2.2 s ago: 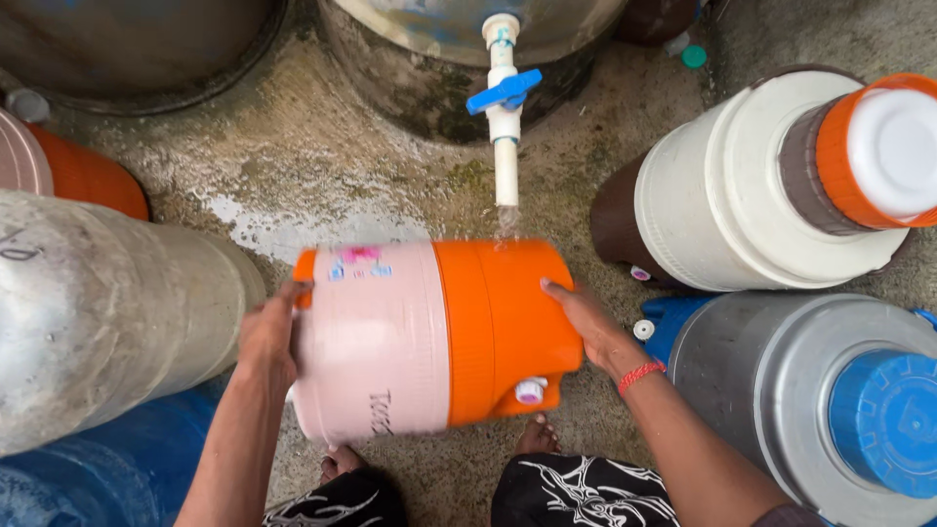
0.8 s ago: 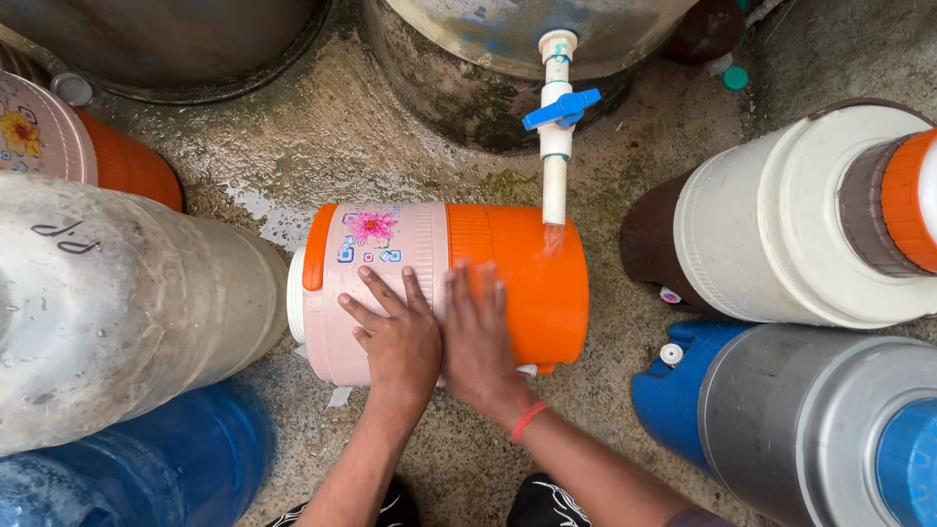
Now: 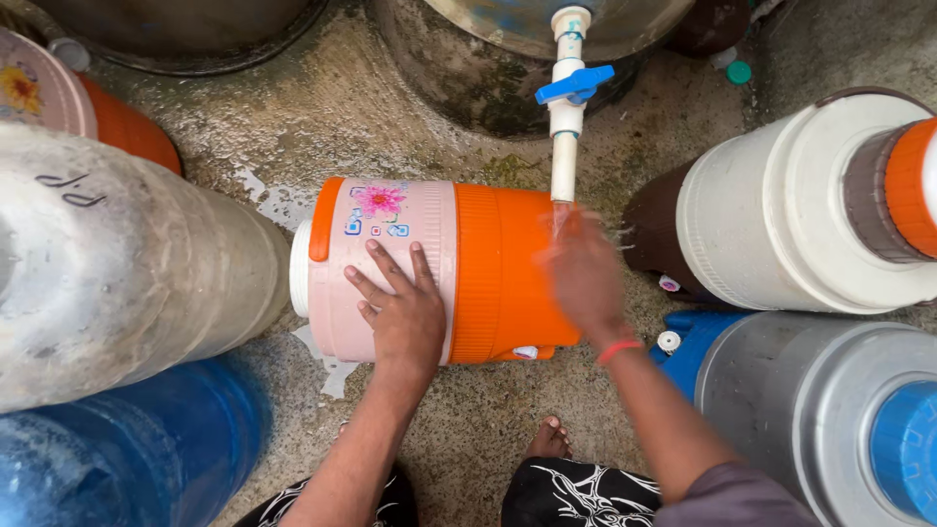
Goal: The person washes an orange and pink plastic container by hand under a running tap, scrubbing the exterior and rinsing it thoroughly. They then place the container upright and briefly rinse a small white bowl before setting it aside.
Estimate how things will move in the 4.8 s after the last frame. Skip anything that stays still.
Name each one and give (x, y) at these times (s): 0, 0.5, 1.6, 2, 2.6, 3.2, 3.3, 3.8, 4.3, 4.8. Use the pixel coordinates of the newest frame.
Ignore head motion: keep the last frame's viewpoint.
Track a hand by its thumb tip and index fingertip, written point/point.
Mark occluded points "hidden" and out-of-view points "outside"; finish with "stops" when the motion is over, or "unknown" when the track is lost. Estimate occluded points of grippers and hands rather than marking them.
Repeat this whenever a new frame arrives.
orange and pink plastic water container: (444, 271) (447, 268) (457, 277) (461, 303) (465, 296) (462, 279) (465, 267) (462, 265) (462, 276) (463, 282)
left hand: (410, 297)/(410, 246) (413, 285)/(412, 234) (423, 308)/(417, 265) (457, 348)/(450, 327) (366, 255)/(315, 225) (388, 238)/(343, 256) (387, 236)/(333, 251) (410, 282)/(340, 259) (452, 322)/(456, 275) (449, 327)/(455, 285)
right hand: (547, 258)/(549, 225) (560, 243)/(597, 223) (557, 193)/(563, 196) (569, 307)/(601, 267) (576, 277)/(595, 278) (576, 261)/(565, 268) (581, 255)/(575, 260) (576, 286)/(607, 262) (498, 306)/(498, 256) (479, 267)/(485, 224)

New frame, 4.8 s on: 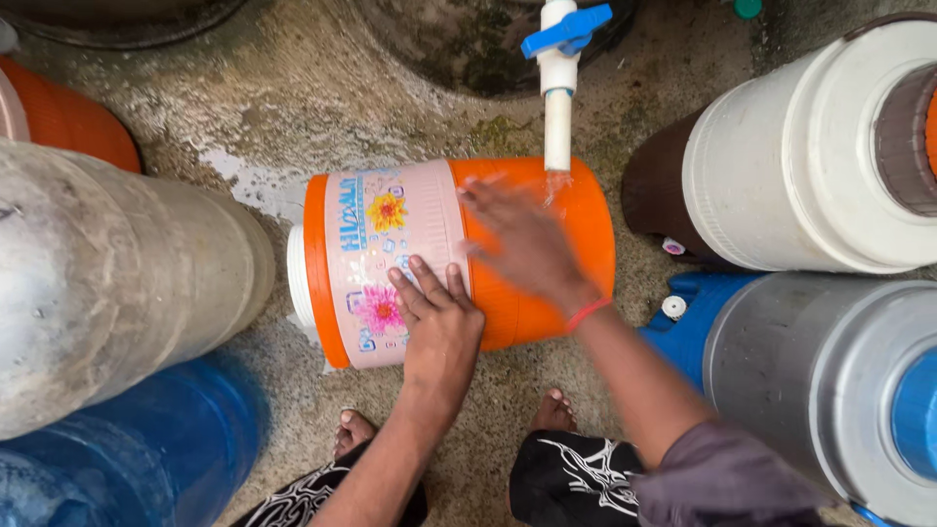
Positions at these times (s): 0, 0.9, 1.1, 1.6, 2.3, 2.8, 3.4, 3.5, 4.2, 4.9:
orange and pink plastic water container: (454, 259) (452, 266) (452, 267) (446, 274) (441, 268) (452, 277) (449, 281) (450, 283) (458, 272) (452, 251)
left hand: (442, 308)/(445, 262) (450, 316)/(446, 277) (447, 316)/(447, 277) (441, 327)/(439, 288) (436, 318)/(435, 277) (465, 282)/(438, 257) (392, 234)/(359, 208) (328, 227)/(263, 212) (358, 231)/(328, 242) (502, 287)/(487, 223)
right hand: (470, 242)/(474, 194) (471, 224)/(497, 201) (471, 249)/(472, 189) (464, 266)/(493, 213) (539, 311)/(568, 267) (521, 330)/(533, 279) (554, 270)/(595, 229) (552, 270)/(609, 228) (578, 231)/(577, 235) (546, 286)/(608, 245)

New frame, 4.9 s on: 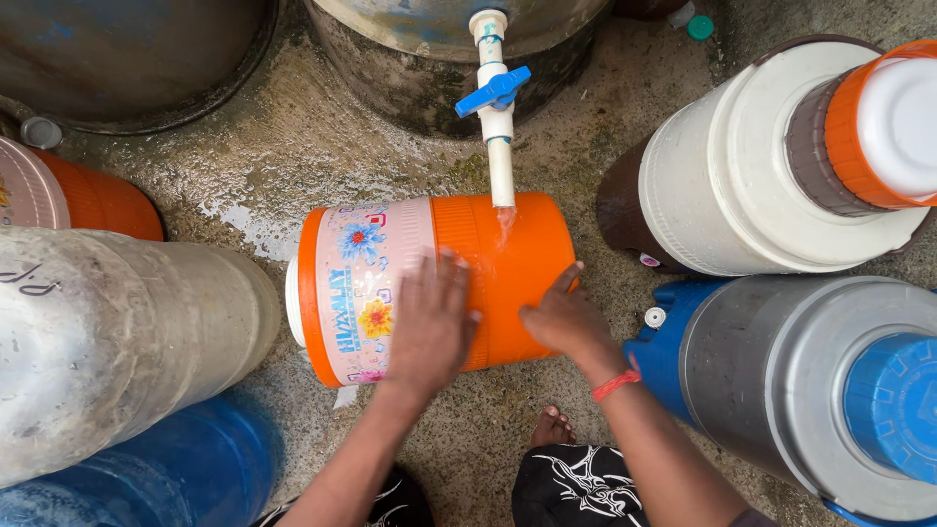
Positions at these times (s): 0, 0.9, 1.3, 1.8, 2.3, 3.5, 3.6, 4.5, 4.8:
orange and pink plastic water container: (435, 284) (417, 300) (415, 299) (425, 299) (429, 348) (404, 308) (403, 307) (397, 305) (403, 316)
left hand: (479, 314)/(459, 257) (594, 260)/(560, 255) (484, 214)/(452, 212) (451, 278)/(435, 229) (328, 347)/(242, 379) (540, 247)/(513, 209) (534, 221)/(489, 204) (520, 215)/(498, 218) (453, 225)/(430, 240)
right hand: (528, 308)/(584, 265) (512, 352)/(542, 315) (509, 363)/(535, 334) (496, 347)/(512, 315) (504, 299)/(560, 270) (536, 338)/(573, 289) (533, 341)/(576, 292) (515, 336)/(569, 286) (508, 341)/(558, 303)

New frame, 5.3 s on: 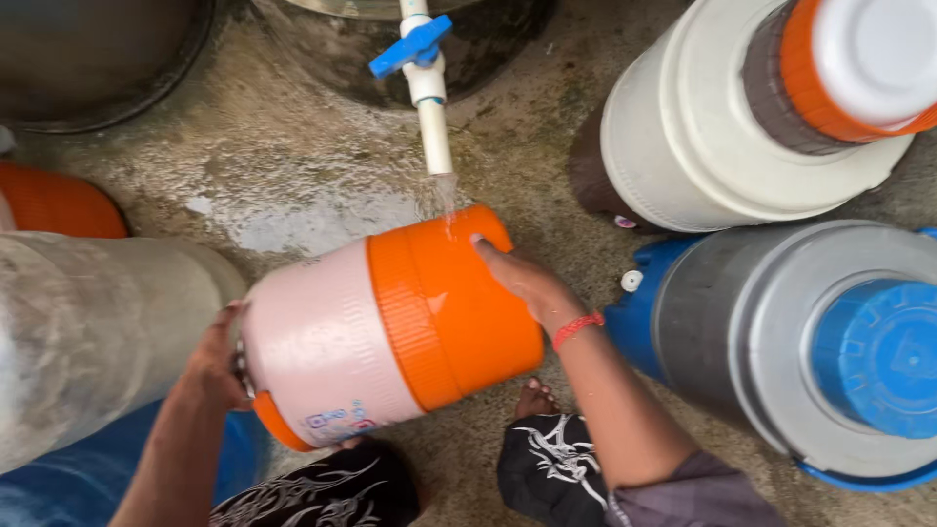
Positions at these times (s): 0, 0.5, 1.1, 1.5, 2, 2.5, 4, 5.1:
orange and pink plastic water container: (389, 325) (381, 274) (383, 274) (388, 276) (396, 288) (412, 297) (440, 357) (450, 394)
left hand: (240, 303)/(259, 346) (238, 266)/(268, 274) (285, 271)/(238, 259) (293, 271)/(243, 260) (303, 297)/(253, 282) (294, 273)/(261, 288) (286, 270)/(296, 211) (393, 269)/(386, 244)
right hand: (475, 237)/(470, 260) (506, 217)/(508, 235) (346, 279)/(356, 233) (394, 233)/(415, 196) (394, 216)/(412, 196) (520, 239)/(523, 264) (452, 457)/(422, 329) (522, 374)/(473, 294)

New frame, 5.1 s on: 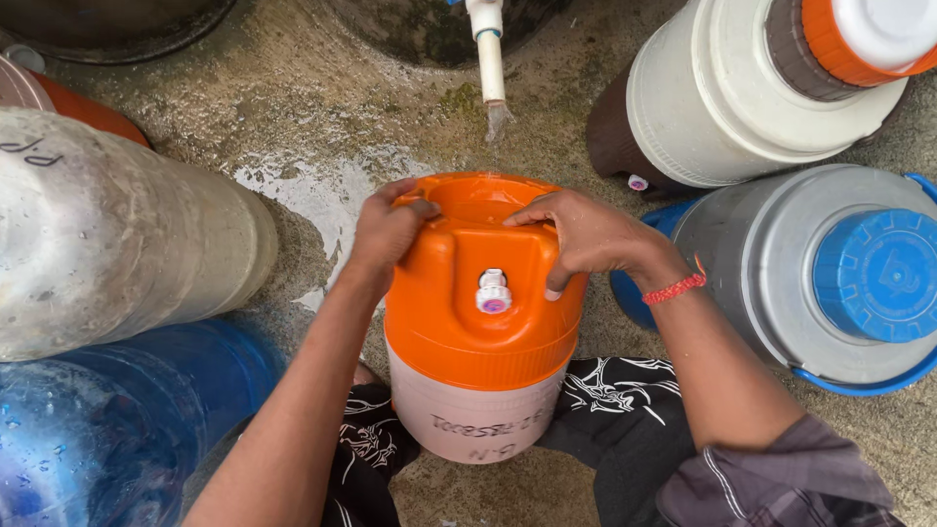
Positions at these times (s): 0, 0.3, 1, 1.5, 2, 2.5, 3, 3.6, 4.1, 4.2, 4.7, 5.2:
orange and pink plastic water container: (480, 319) (468, 316) (476, 281) (497, 287) (492, 290) (478, 290) (469, 280) (455, 294) (472, 290) (470, 287) (459, 294) (478, 288)
left hand: (432, 203)/(421, 184) (480, 237)/(445, 198) (473, 205)/(452, 173) (507, 210)/(481, 177) (498, 209)/(473, 183) (484, 216)/(457, 184) (468, 203)/(441, 185) (451, 225)/(448, 225) (472, 174)/(447, 178) (463, 166)/(443, 181) (459, 210)/(443, 213) (440, 181)/(427, 193)
right hand: (554, 294)/(509, 225) (532, 285)/(495, 216) (523, 197)/(497, 166) (500, 182)/(506, 183) (517, 188)/(532, 190) (448, 178)/(418, 169) (488, 175)/(483, 172) (457, 220)/(454, 210) (501, 174)/(507, 151) (498, 174)/(507, 147) (476, 196)/(484, 167) (475, 186)/(474, 183)

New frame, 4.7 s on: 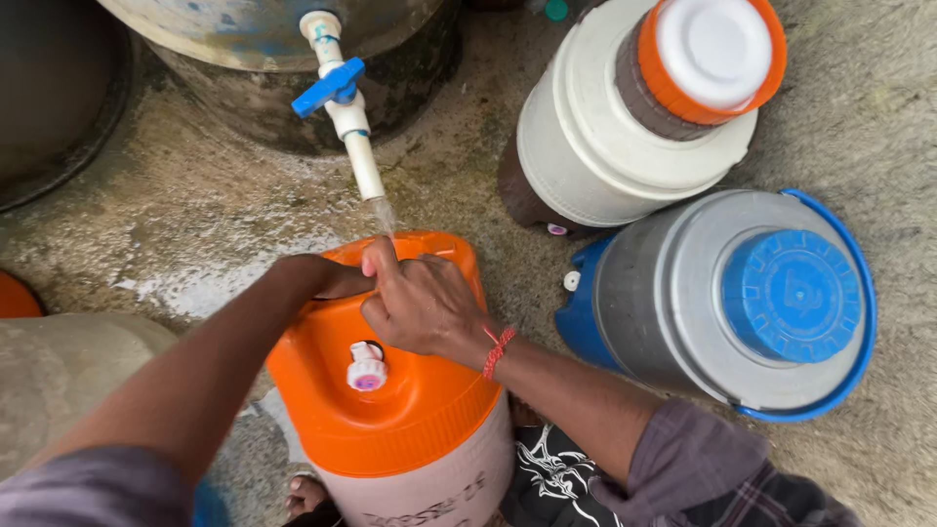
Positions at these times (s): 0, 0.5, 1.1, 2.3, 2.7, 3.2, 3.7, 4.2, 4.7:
orange and pink plastic water container: (392, 389) (408, 382) (412, 382) (422, 400) (375, 357) (374, 318) (429, 329) (433, 326) (413, 352)
left hand: (384, 293)/(370, 298) (344, 281)/(337, 292) (369, 270)/(366, 274) (264, 258)/(269, 274) (187, 346)/(228, 358) (137, 339)/(162, 325) (257, 280)/(250, 320) (284, 323)/(257, 316) (289, 282)/(253, 338)
right hand: (377, 295)/(379, 264) (381, 279)/(383, 273) (384, 272)/(389, 286) (430, 356)/(474, 338) (411, 399)/(443, 371) (504, 229)/(505, 237) (531, 231)/(515, 239) (530, 235)/(533, 264) (511, 261)/(512, 287)

